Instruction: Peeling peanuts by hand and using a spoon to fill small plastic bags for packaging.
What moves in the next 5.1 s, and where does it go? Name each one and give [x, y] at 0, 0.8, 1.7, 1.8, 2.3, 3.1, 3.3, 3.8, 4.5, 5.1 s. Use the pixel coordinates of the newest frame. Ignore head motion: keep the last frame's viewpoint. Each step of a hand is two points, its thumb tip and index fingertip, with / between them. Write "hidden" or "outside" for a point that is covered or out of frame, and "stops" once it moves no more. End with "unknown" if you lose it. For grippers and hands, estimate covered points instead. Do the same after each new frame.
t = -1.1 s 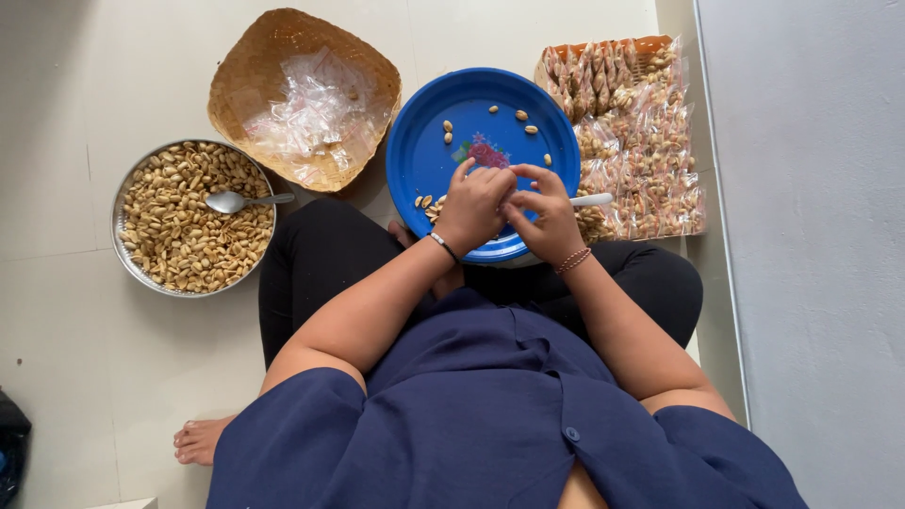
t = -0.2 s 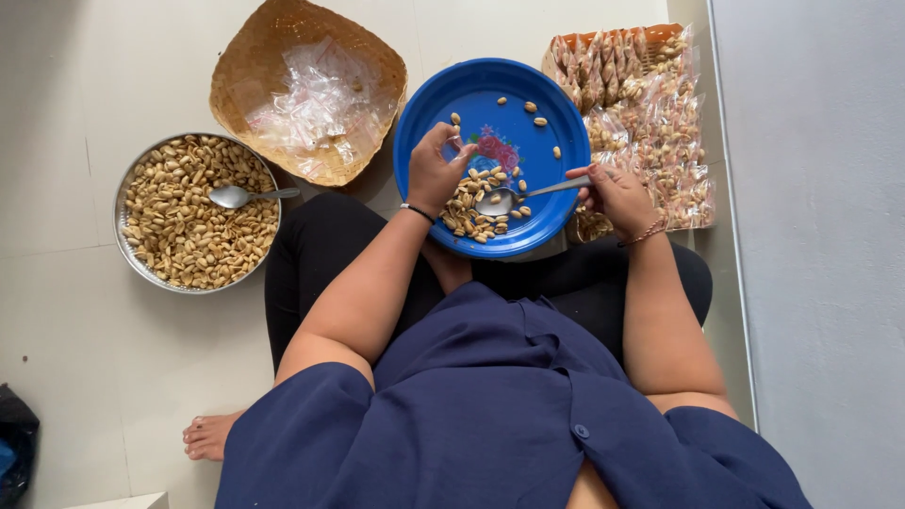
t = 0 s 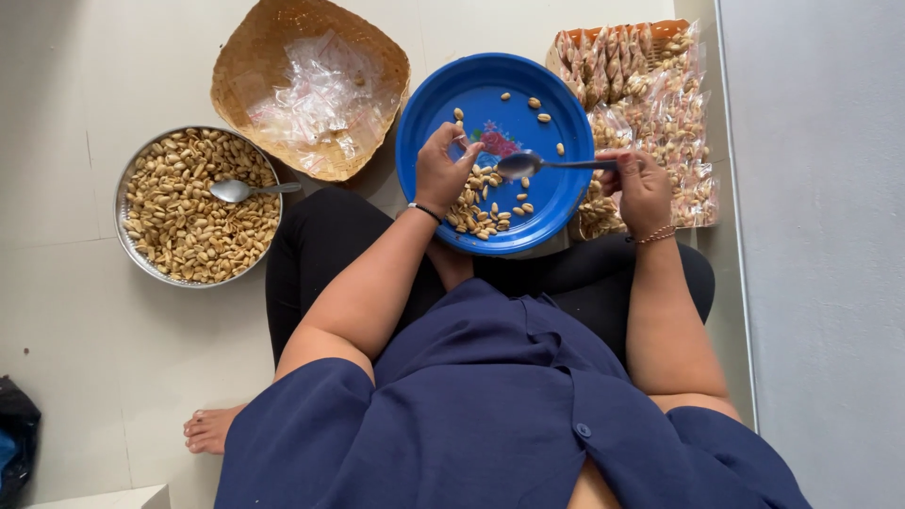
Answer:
metal spoon: [557, 164] [581, 191] [582, 167] [587, 162] [543, 160] [548, 164] [561, 152] [538, 167] [515, 114] [600, 171]
small clear plastic bag: [462, 143] [466, 149] [480, 156] [483, 158] [492, 167] [496, 166] [495, 167] [496, 167] [434, 129] [462, 143]
spoonful of peanuts: hidden hidden [526, 167] [525, 162] [498, 168] [496, 168] [495, 168] hidden hidden hidden
left hand: [482, 145]/[465, 150] [483, 143]/[470, 153] [499, 160]/[482, 156] [499, 164]/[486, 158] [502, 173]/[493, 163] [514, 173]/[498, 161] [515, 170]/[496, 160] [512, 166]/[500, 163] [456, 121]/[437, 122] [483, 140]/[467, 141]
right hand: [626, 149]/[602, 155] [638, 143]/[619, 168] [654, 144]/[627, 157] [663, 136]/[634, 151] [586, 130]/[573, 148] [577, 148]/[575, 157] [606, 136]/[593, 149] [563, 165]/[560, 164] [570, 115]/[554, 113] [654, 145]/[641, 158]

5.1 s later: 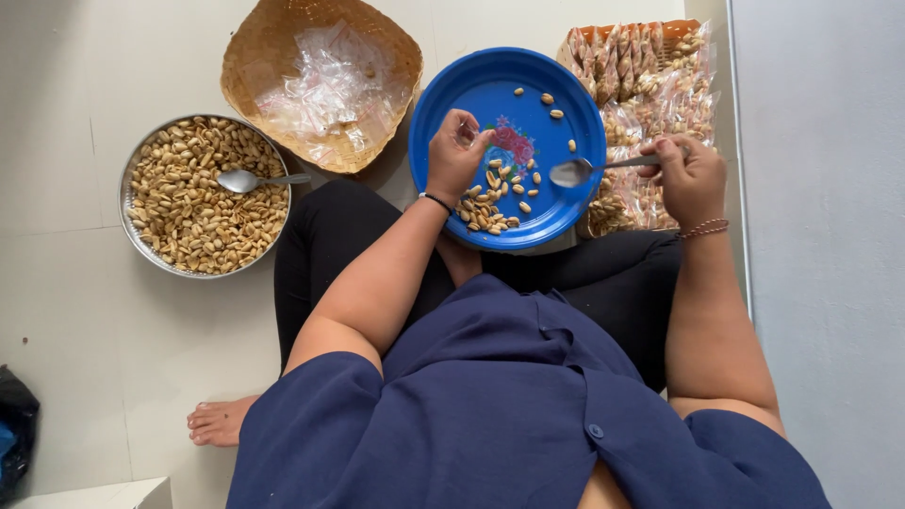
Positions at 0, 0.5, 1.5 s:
metal spoon: [611, 165] [545, 196] [608, 150]
small clear plastic bag: [471, 134] [481, 145] [502, 147]
left hand: [493, 132]/[476, 132] [502, 143]/[487, 145] [514, 164]/[496, 154]
right hand: [666, 140]/[652, 153] [592, 160]/[579, 174] [691, 131]/[671, 143]

